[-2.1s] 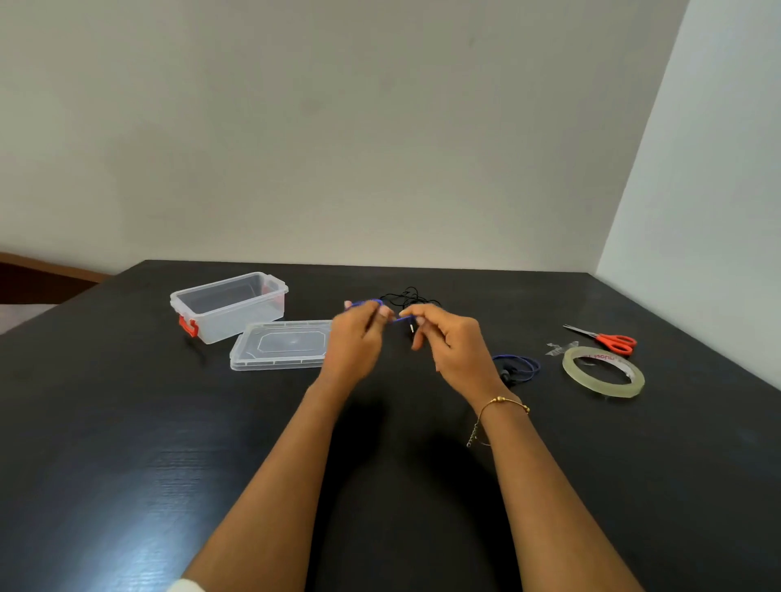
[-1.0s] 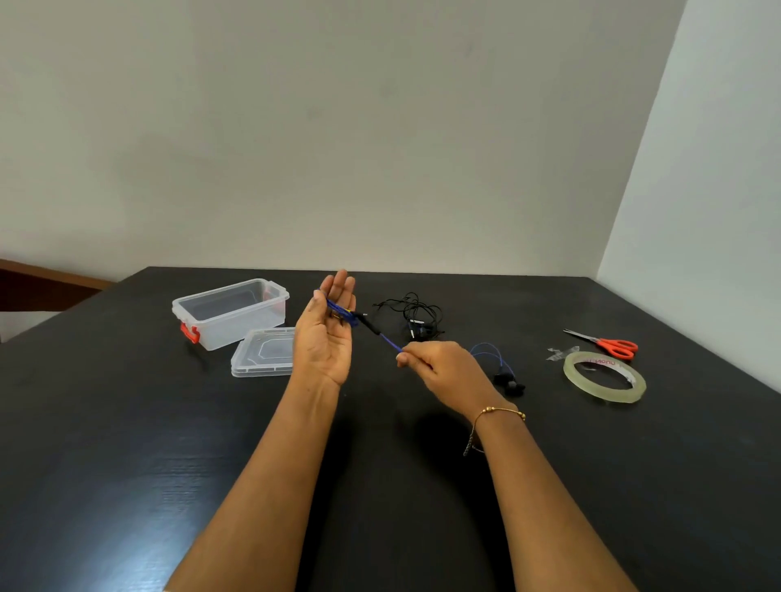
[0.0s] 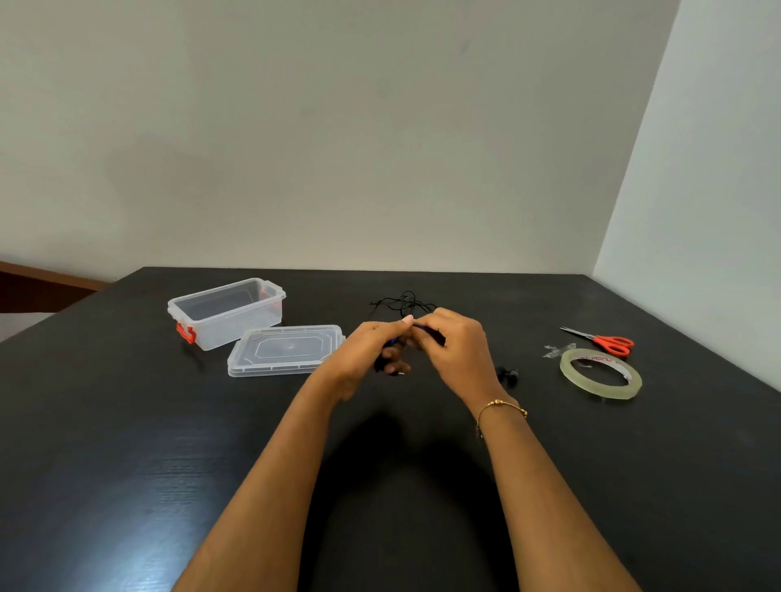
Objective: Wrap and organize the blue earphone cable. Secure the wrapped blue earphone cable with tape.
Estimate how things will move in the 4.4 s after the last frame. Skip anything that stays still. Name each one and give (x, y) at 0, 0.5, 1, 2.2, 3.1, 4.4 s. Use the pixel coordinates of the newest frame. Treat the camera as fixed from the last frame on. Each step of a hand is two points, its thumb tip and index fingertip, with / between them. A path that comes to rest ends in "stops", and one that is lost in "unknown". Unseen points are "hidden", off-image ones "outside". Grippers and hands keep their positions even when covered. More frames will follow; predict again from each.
blue earphone cable: (394, 345) (387, 310) (380, 305) (385, 306) (401, 327) (549, 345)
left hand: (413, 316)/(421, 352) (366, 286)/(377, 292) (383, 302)/(397, 309) (392, 305)/(410, 308) (406, 323)/(415, 343) (580, 352)/(563, 346)
right hand: (409, 325)/(408, 326) (408, 334)/(405, 343) (399, 329)/(392, 326) (391, 348)/(388, 340) (398, 346)/(403, 331) (622, 398)/(611, 369)

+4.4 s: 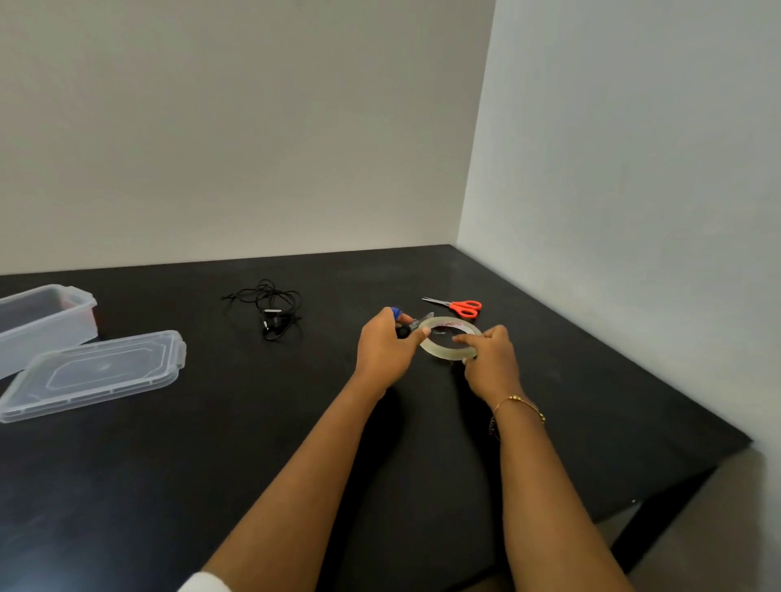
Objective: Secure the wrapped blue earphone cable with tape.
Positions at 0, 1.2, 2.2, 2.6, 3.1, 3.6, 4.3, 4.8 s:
blue earphone cable: (399, 321) (392, 321) (383, 324) (376, 332) (381, 333) (364, 334) (382, 341) (378, 338)
roll of clear tape: (450, 338) (400, 321) (379, 330) (387, 330) (387, 336) (362, 339) (389, 344) (388, 342)
left hand: (425, 324)/(411, 320) (399, 335)/(399, 316) (385, 337)/(379, 322) (396, 346)/(381, 339) (399, 339)/(382, 333) (382, 339)/(362, 342) (397, 350)/(384, 345) (395, 345)/(383, 343)
right hand: (469, 359)/(460, 333) (414, 333)/(417, 317) (412, 334)/(404, 339) (420, 321)/(410, 328) (415, 325)/(415, 329) (411, 326)/(408, 314) (409, 341)/(400, 335) (405, 345)/(403, 339)

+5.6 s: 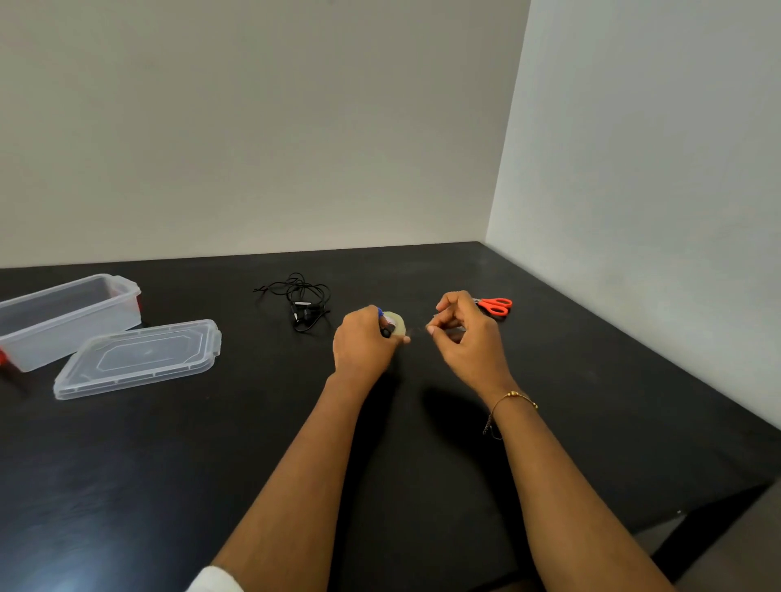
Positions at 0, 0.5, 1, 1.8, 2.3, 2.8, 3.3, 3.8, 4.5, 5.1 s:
blue earphone cable: (383, 322) (403, 304) (394, 262) (370, 245) (378, 241) (374, 240) (373, 239) (366, 236) (359, 230) (356, 229)
roll of clear tape: (389, 326) (415, 336) (419, 340) (395, 323) (397, 322) (394, 319) (390, 319) (390, 326) (380, 334) (380, 326)
orange-handled scissors: (487, 305) (487, 305) (487, 305) (487, 305) (479, 304) (489, 312) (440, 268) (420, 274) (410, 293) (415, 305)
left hand: (408, 333)/(382, 323) (431, 317)/(423, 300) (432, 277)/(426, 263) (401, 253)/(396, 246) (409, 246)/(403, 247) (403, 242)/(399, 244) (400, 240)/(397, 242) (393, 235)/(394, 237) (385, 224)/(382, 224) (384, 226)/(382, 226)
right hand: (431, 326)/(435, 309) (442, 317)/(430, 288) (431, 270)/(437, 234) (452, 251)/(452, 238) (489, 311)/(488, 301) (497, 314)/(507, 315) (419, 285)/(425, 267) (386, 301)/(392, 276) (387, 310)/(400, 290) (399, 328)/(411, 305)

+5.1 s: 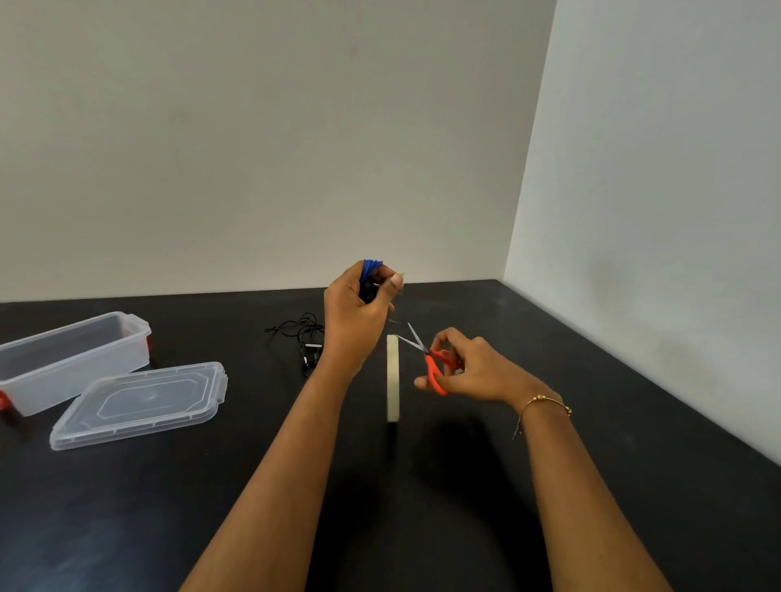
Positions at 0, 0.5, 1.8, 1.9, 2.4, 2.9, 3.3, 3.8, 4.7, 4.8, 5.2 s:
orange-handled scissors: (431, 358) (427, 356) (422, 353) (422, 353) (423, 353) (424, 354) (431, 348) (477, 374) (476, 377) (476, 381) (471, 388)
left hand: (398, 273)/(397, 275) (396, 275)/(395, 276) (402, 277)/(401, 278) (403, 276)/(400, 278) (400, 277)/(396, 278) (400, 275)/(398, 277) (398, 273)/(398, 274) (383, 272)/(384, 273) stops
right hand: (413, 380)/(426, 354) (413, 377)/(418, 350) (410, 367)/(414, 345) (409, 366)/(412, 345) (410, 368)/(411, 348) (412, 373)/(410, 353) (427, 369)/(419, 351) (482, 379)/(492, 371) (486, 384)/(499, 375) (485, 382)/(495, 370) (482, 395)/(480, 390)

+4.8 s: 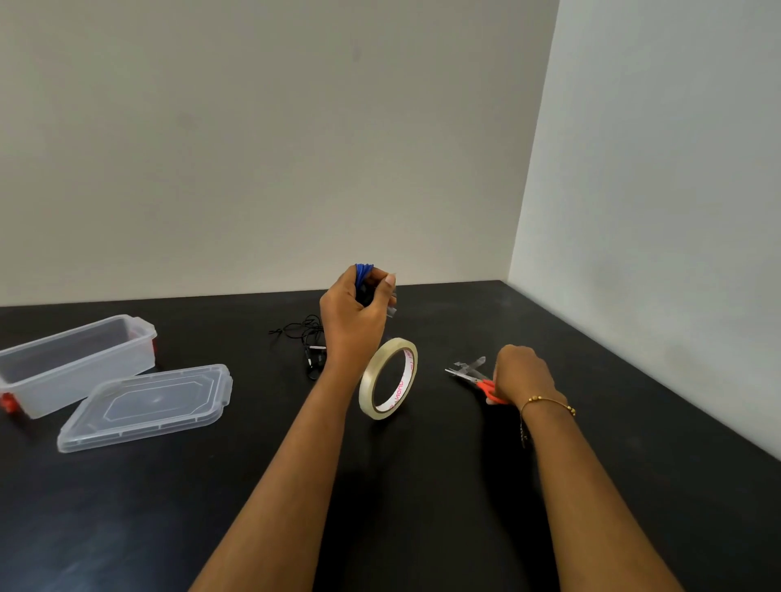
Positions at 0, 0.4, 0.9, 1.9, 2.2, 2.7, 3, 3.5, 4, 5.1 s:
blue earphone cable: (364, 281) (359, 278) (359, 276) (341, 323) (300, 335) (297, 341) (326, 369) (332, 377) (323, 350) (338, 351)
roll of clear tape: (388, 378) (388, 378) (386, 380) (360, 415) stops
orange-handled scissors: (481, 383) (476, 389) (481, 407) stops
short strip of clear tape: (392, 305) (388, 304) (387, 304) (374, 341) (335, 351) (344, 337) (355, 365) (357, 370) (357, 351) (365, 337)
left hand: (390, 274)/(389, 275) (388, 271)/(385, 272) (386, 269)/(384, 269) (373, 324)/(371, 322) (337, 330)/(332, 329) (330, 335)/(327, 332) (322, 326)/(331, 361) (339, 330)/(349, 361) (346, 312)/(354, 341) (353, 320)/(363, 348)
right hand: (490, 384)/(500, 372) (487, 397)/(485, 392) (411, 364)/(396, 324) (375, 324)/(362, 313) (333, 356)/(329, 343) (358, 341)/(353, 336) (352, 365)/(346, 365) (352, 368)/(346, 370) (353, 352)/(345, 354) (356, 334)/(337, 339)

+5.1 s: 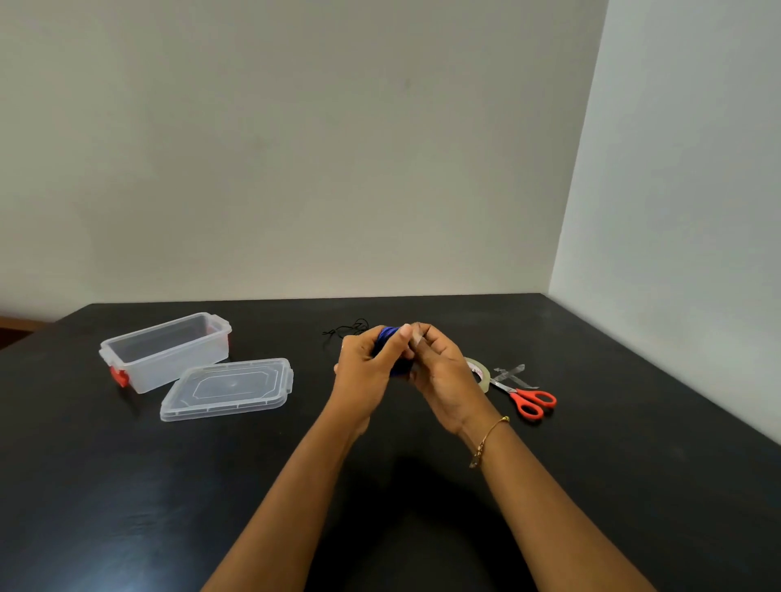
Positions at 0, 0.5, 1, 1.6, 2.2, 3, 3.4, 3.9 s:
blue earphone cable: (393, 345) (396, 367) (406, 372) (416, 373) (416, 367) (411, 371) (411, 371) (407, 379)
short strip of clear tape: (415, 336) (411, 353) hidden hidden hidden (413, 367) (411, 369) (408, 376)
left hand: (406, 319)/(414, 344) (386, 331)/(400, 356) (397, 333)/(408, 360) (409, 336)/(422, 360) (409, 337)/(418, 353) (406, 342)/(416, 355) (403, 340)/(416, 352) (407, 344)/(424, 367)
right hand: (407, 332)/(390, 336) (412, 345)/(409, 348) (405, 359)/(409, 359) (418, 344)/(427, 353) (419, 344)/(428, 343) (414, 355)/(430, 343) (414, 353)/(429, 354) (406, 365)/(413, 329)

